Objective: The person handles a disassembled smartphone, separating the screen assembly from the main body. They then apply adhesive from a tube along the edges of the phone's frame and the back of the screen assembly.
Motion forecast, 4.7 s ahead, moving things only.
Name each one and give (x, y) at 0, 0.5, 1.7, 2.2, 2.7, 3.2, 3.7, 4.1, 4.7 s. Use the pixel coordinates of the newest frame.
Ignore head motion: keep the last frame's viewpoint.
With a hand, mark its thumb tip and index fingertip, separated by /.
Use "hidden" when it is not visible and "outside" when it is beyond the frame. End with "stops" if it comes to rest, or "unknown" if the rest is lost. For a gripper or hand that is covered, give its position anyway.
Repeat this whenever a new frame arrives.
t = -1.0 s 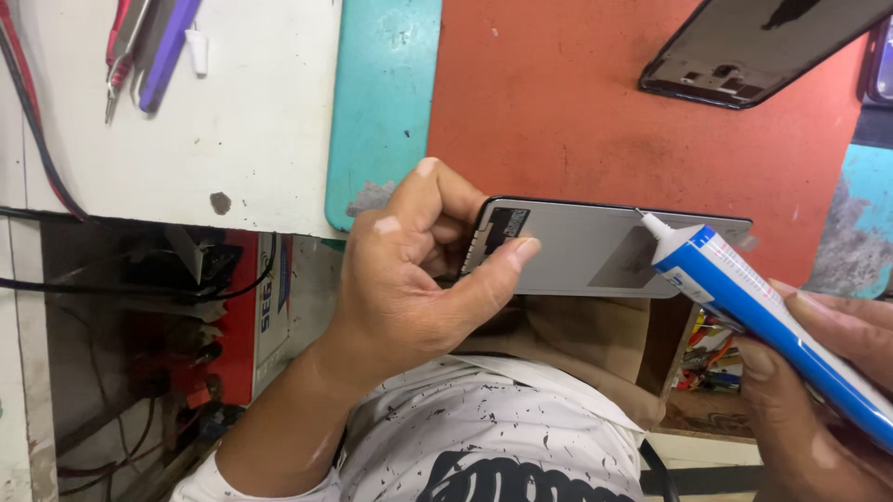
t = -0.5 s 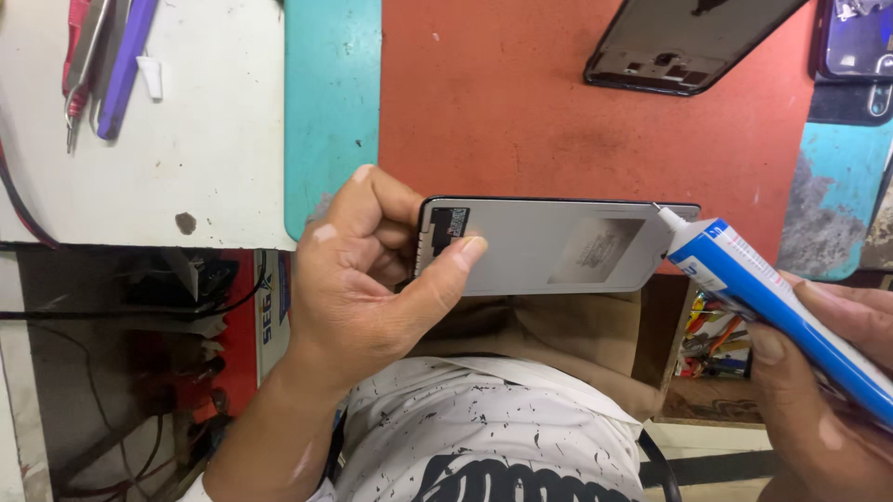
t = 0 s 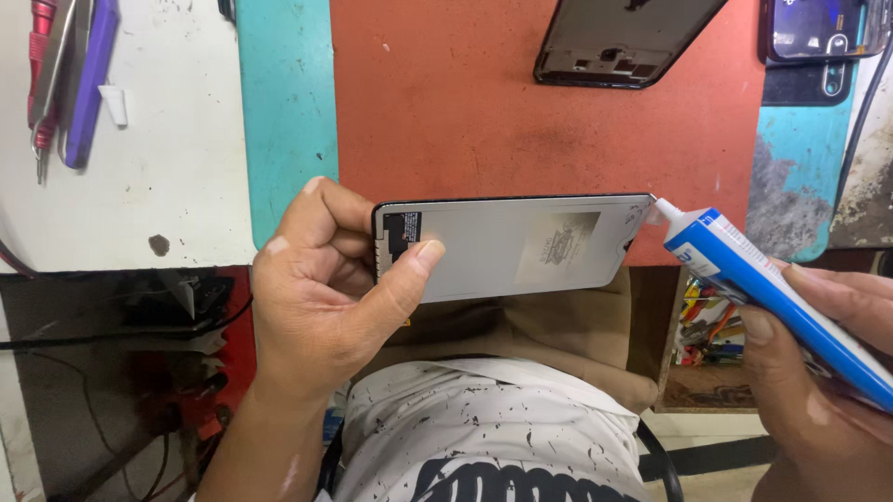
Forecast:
smartphone screen assembly with silver back: (508, 247) (447, 251) (492, 306) (493, 303) stops
blue and white adhesive tube: (774, 300) (849, 318) (620, 346) (624, 341) (628, 337) (638, 331) (653, 325) (660, 319) (667, 311)
left hand: (425, 248)/(385, 240) (370, 315)/(338, 274) (484, 346)/(439, 351) stops
right hand: (756, 317)/(796, 297) (874, 366)/(844, 320) (604, 357)/(656, 319) (608, 349)/(657, 321) (611, 341)/(657, 326) (624, 340)/(672, 326) (638, 340)/(679, 330) (643, 333)/(684, 327) (650, 326)/(692, 322)

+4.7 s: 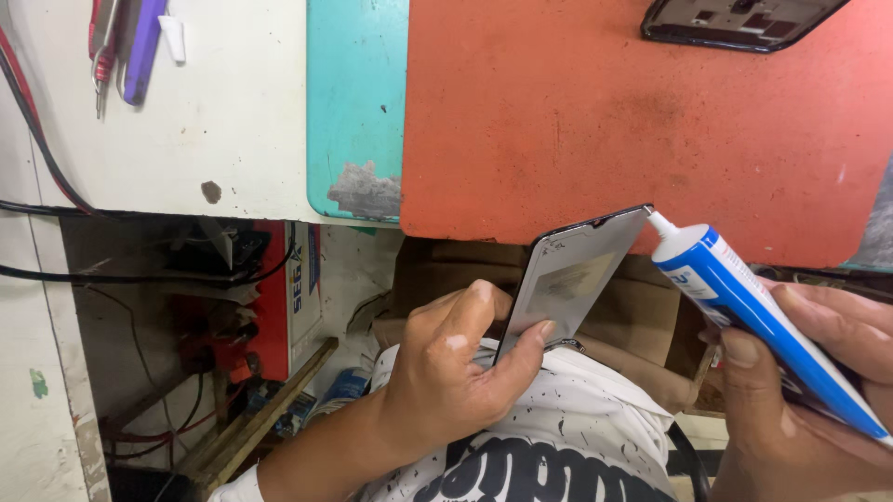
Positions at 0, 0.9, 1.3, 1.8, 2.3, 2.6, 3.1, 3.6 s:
smartphone screen assembly with silver back: (564, 284) (528, 117) (485, 108) (604, 194) (575, 203) (561, 200) (564, 204) (579, 204)
blue and white adhesive tube: (760, 318) outside outside outside (740, 270) (727, 258) (740, 262) (769, 272)
left hand: (542, 330)/(500, 331) (532, 192)/(466, 89) (400, 117)/(376, 66) (508, 208)/(482, 189) (520, 217)/(491, 210) (516, 219)/(490, 207) (519, 223)/(489, 213) (527, 222)/(494, 218)
right hand: (738, 332)/(791, 332) outside outside (859, 369)/(889, 344) (717, 309)/(782, 283) (704, 293)/(770, 267) (722, 299)/(781, 277) (750, 309)/(809, 283)

